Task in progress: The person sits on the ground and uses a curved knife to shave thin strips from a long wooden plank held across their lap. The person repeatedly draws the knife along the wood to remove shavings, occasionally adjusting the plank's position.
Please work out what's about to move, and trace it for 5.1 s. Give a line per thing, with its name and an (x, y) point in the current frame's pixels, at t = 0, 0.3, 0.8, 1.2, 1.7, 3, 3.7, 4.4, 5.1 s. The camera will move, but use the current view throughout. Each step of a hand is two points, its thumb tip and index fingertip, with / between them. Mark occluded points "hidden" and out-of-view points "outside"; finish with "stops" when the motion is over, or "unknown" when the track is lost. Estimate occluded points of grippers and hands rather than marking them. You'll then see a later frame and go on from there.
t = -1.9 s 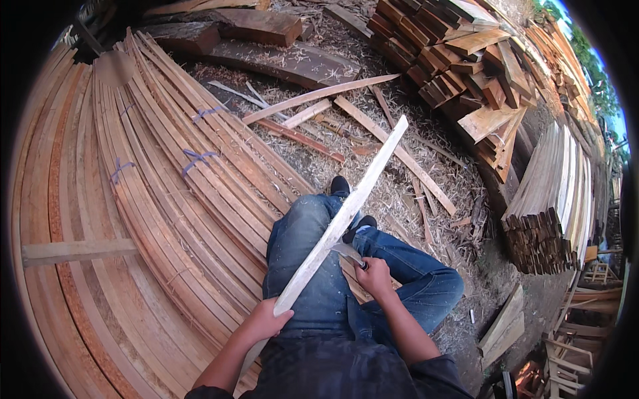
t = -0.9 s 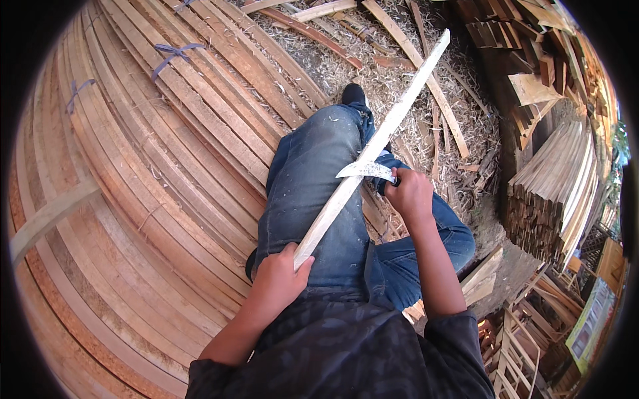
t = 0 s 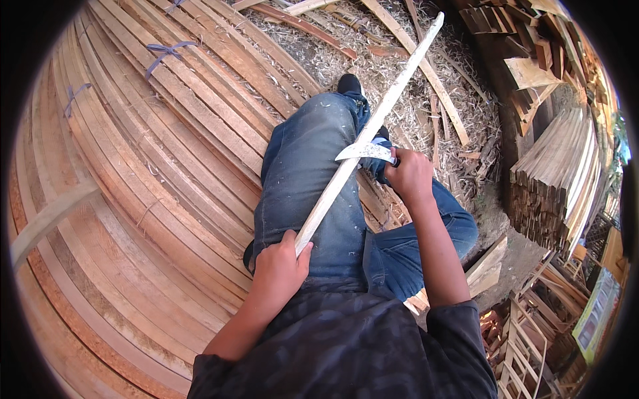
long pale wooden plank: (357, 152) (357, 152) (360, 161) (352, 160) (350, 157) (354, 156) (339, 166) (343, 157) (349, 159)
curved steel knife: (371, 152) (381, 137) (348, 184) (370, 146) (349, 171) (372, 147) (346, 201) (369, 156) (378, 154)
left hand: (310, 244)/(295, 248) (310, 242)/(295, 246) (297, 252)/(283, 245) (294, 249)/(284, 236) (300, 245)/(292, 240) (302, 246)/(289, 248) (276, 269)/(270, 255) (281, 262)/(272, 240) (286, 251)/(280, 237)
right hand: (391, 153)/(396, 160) (392, 148)/(398, 151) (355, 199)/(371, 201) (378, 156)/(394, 170) (354, 182)/(376, 188) (381, 151)/(401, 161) (356, 211)/(377, 214) (370, 170)/(392, 177) (374, 174)/(395, 175)

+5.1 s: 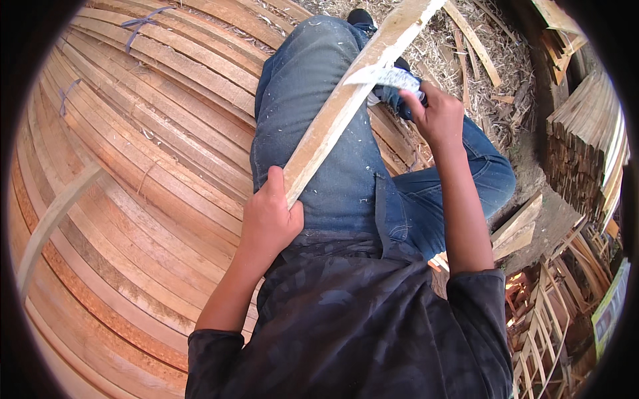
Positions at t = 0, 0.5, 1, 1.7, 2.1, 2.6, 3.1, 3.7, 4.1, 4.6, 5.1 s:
long pale wooden plank: (356, 84) (360, 82) (365, 84) (368, 82) (362, 86) (352, 94) stops
curved steel knife: (393, 78) (405, 66) (381, 108) (450, 54) (440, 78) (367, 115) (378, 115) (442, 49) (367, 112) (414, 67) (410, 71)
left hand: (289, 197)/(280, 181) (289, 193)/(282, 177) (289, 193)/(283, 175) (288, 192)/(280, 173) (289, 192)/(281, 175) (293, 191)/(283, 176) (294, 192)/(283, 177) (300, 190)/(288, 174) (298, 191)/(286, 174) (295, 190)/(285, 172) (293, 187)/(286, 172)
right hand: (391, 101)/(417, 104) (401, 92)/(421, 102) (405, 103)/(428, 108) (450, 76)/(453, 98) (442, 99)/(443, 117) (377, 126)/(403, 131) (392, 127)/(416, 131) (436, 73)/(455, 98) (380, 119)/(409, 124) (404, 92)/(424, 103) (396, 98)/(408, 109)

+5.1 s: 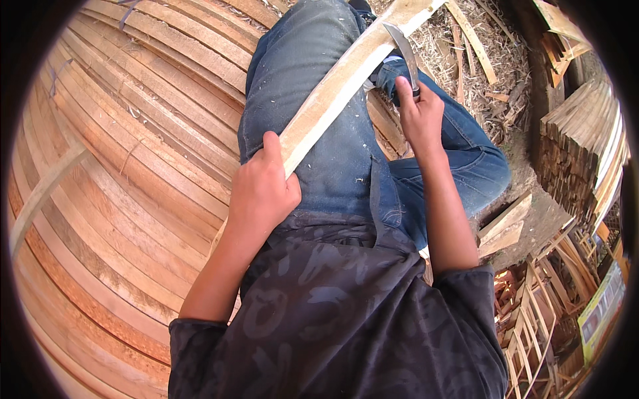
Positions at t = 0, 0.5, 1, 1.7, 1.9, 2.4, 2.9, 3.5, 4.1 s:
long pale wooden plank: (349, 73) (348, 73) (343, 74) (344, 70) (341, 74) (330, 76) (347, 71) (349, 65) (346, 70)
curved steel knife: (407, 54) (382, 70) (373, 64) (405, 42) (396, 49) (361, 66) (408, 34) (411, 31) (416, 35)
left hand: (282, 168)/(275, 151) (277, 167)/(270, 150) (278, 167)/(271, 151) (281, 161)/(272, 147) (277, 162)/(273, 148) (276, 158)/(272, 149) (284, 158)/(277, 147) stops
right hand: (392, 80)/(404, 93) (397, 87)/(404, 87) (391, 81)/(398, 81) (417, 63)/(426, 61) (404, 79)/(411, 74) (393, 80)/(400, 76) (418, 62)/(425, 64) (423, 56)/(429, 53) (420, 64)/(426, 62)

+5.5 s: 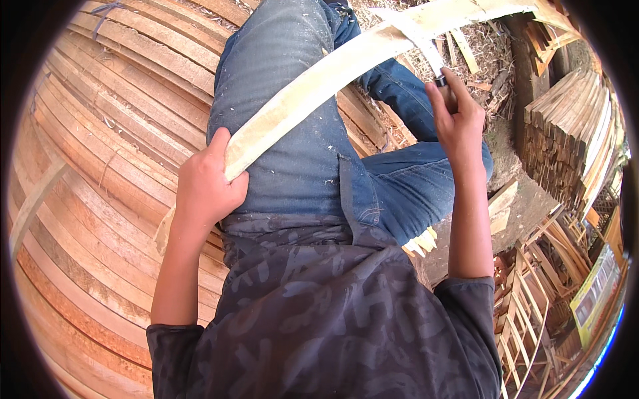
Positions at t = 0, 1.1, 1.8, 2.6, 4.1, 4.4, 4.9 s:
long pale wooden plank: (345, 64) (330, 63) (328, 62) (325, 60) stops
curved steel knife: (423, 44) (402, 55) (408, 44) (506, 77) (403, 42) (409, 44) (412, 44)
left hand: (234, 167)/(225, 150) (230, 159)/(227, 141) (237, 152)/(231, 139) (234, 150)/(231, 138) (236, 148)/(232, 137) stops
right hand: (432, 85)/(442, 73) (399, 101)/(412, 88) (408, 92)/(421, 80) (477, 93)/(469, 101) (407, 90)/(395, 86) (416, 90)/(407, 82) (410, 93)/(415, 83)

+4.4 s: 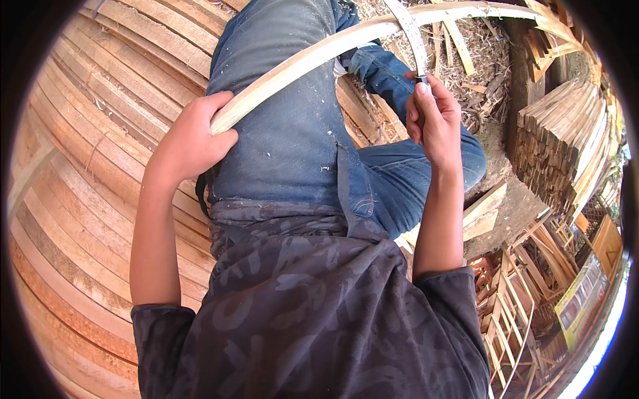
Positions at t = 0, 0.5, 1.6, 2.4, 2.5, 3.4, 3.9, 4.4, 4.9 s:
long pale wooden plank: (329, 47) (328, 45) (319, 42) (322, 40) (319, 44) (315, 50) (307, 46) (306, 48) (300, 40)
curved steel knife: (414, 39) (417, 39) (407, 45) (410, 42) (405, 43) (354, 63) (357, 46) (348, 54) (373, 22)
left hand: (230, 129)/(227, 119) (229, 127)/(227, 119) (230, 124)/(236, 113) (232, 126)/(234, 114) (236, 126)/(234, 114) (244, 125)/(233, 116) (240, 122)/(237, 118) (240, 120)/(240, 116) (236, 119)/(239, 125)
right hand: (417, 85)/(409, 76) (411, 87)/(417, 78) (410, 93)/(412, 82) (414, 85)/(408, 76) (391, 91)/(389, 83) (368, 92)/(385, 106) (367, 72)/(390, 92) (360, 81)/(380, 99) (380, 46)/(400, 71)

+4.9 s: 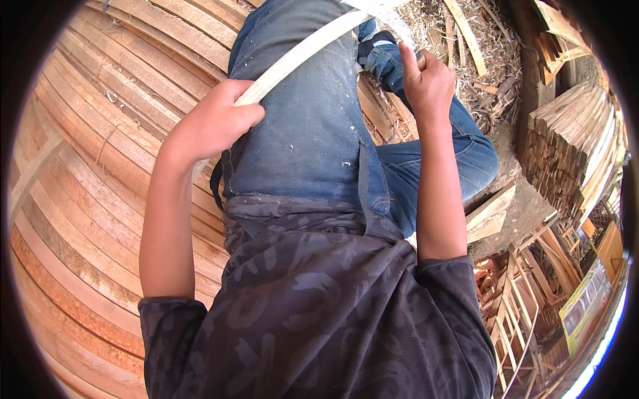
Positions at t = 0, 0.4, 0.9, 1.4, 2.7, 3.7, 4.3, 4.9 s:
long pale wooden plank: (323, 36) (326, 43) (337, 49) (331, 50) (329, 52) (329, 54) (328, 58) (316, 71)
curved steel knife: (393, 22) (370, 38) (411, 37) (372, 71) (375, 73) (367, 68) (373, 67) (362, 90)
left hand: (257, 113)/(259, 118) (265, 113)/(263, 114) (273, 117)/(253, 112) (274, 117)/(255, 111) (274, 114)/(256, 111) (275, 117)/(256, 109) (272, 127)/(252, 112) (258, 147)/(232, 126)
right hand: (400, 46)/(419, 72) (380, 67)/(403, 91) (414, 68)/(435, 97) (387, 93)/(414, 116) (387, 96)/(408, 121) (379, 91)/(406, 114) (384, 93)/(410, 117) (373, 115)/(395, 135)

